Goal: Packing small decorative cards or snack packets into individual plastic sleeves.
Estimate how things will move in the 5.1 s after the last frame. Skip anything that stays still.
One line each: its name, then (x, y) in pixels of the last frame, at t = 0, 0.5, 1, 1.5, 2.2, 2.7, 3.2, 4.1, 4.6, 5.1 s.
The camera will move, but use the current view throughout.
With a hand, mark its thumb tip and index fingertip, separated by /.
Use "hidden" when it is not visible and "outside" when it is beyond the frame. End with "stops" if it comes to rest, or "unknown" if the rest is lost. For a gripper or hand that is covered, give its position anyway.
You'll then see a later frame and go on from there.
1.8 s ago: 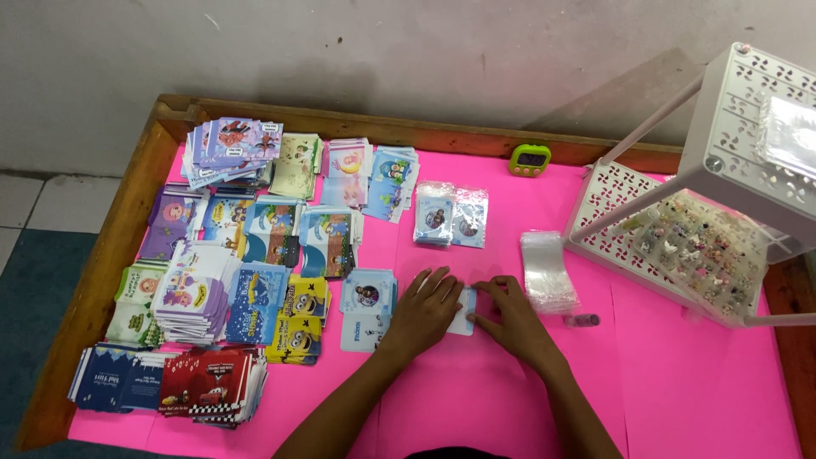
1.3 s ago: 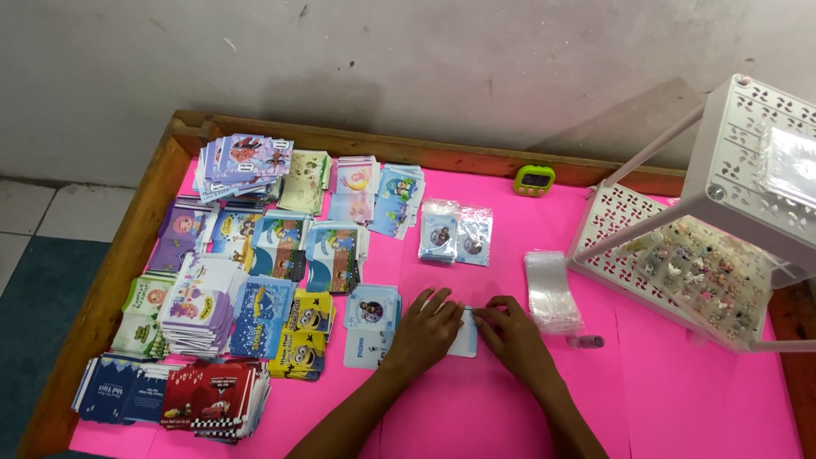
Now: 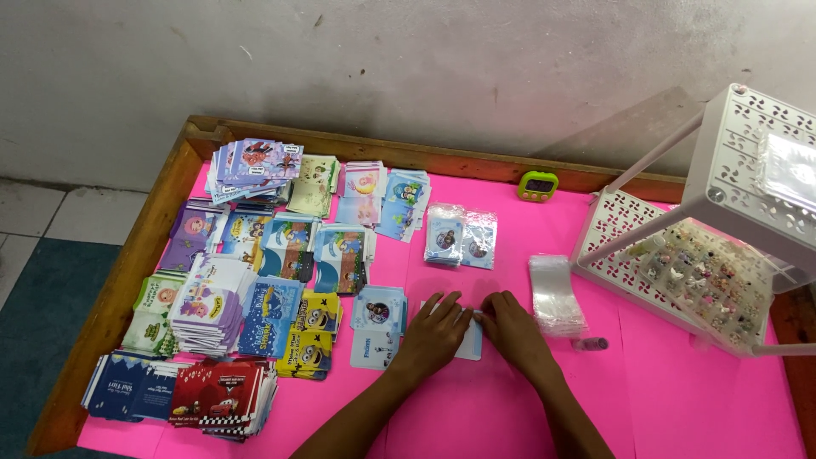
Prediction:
light blue Frozen paper envelope: (468, 338) (468, 338) (468, 338) (472, 348) (467, 360) (464, 364) (488, 335) (470, 362) (464, 364) (462, 368)
left hand: (461, 319)/(468, 309) (460, 320)/(469, 310) (460, 320)/(469, 309) (467, 325)/(467, 313) (469, 323)/(467, 320) (470, 328)/(463, 327) (463, 321)/(461, 314) (470, 338)/(472, 335) (465, 341)/(465, 340) (478, 344)/(474, 339)
right hand: (477, 315)/(485, 313) (477, 316)/(488, 317) (480, 315)/(480, 313) (480, 316)/(480, 313) (476, 323)/(476, 325) (475, 324)/(472, 325) (510, 305)/(506, 307) (478, 339)/(477, 342) (490, 343)/(490, 347) (491, 346)/(490, 348)

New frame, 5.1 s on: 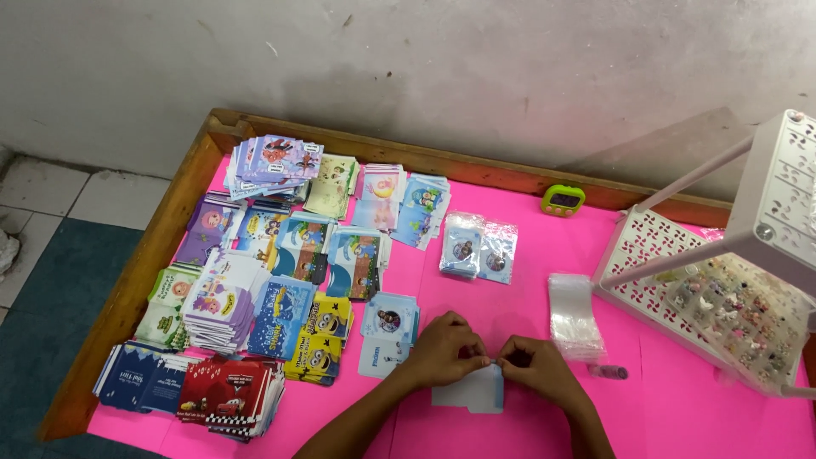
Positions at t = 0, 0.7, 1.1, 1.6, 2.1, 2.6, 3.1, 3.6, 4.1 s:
light blue Frozen paper envelope: (471, 388) (465, 386) (474, 378) (475, 375) (475, 383) (496, 368) (489, 369) (480, 380) (478, 358)
left hand: (489, 364)/(485, 358) (484, 360)/(485, 357) (489, 352)/(482, 352) (481, 344)/(479, 343) (482, 345)/(477, 345) (476, 360)/(468, 357) (488, 346)/(482, 347) (483, 339)/(478, 339) (465, 321)/(465, 324)
right hand: (502, 366)/(501, 369) (515, 356)/(516, 360) (494, 348)/(496, 354) (492, 344)/(489, 347) (484, 347)/(482, 348) (513, 335)/(510, 336) (516, 334)/(504, 334) (494, 349)/(491, 349) (518, 346)/(512, 344)

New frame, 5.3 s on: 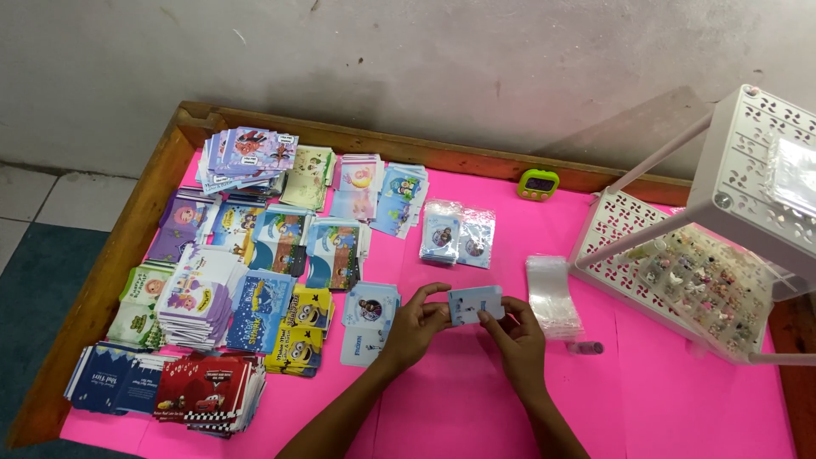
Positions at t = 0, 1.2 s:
left hand: (447, 309)/(450, 290) (463, 324)/(453, 291)
right hand: (484, 317)/(494, 302) (466, 328)/(493, 291)

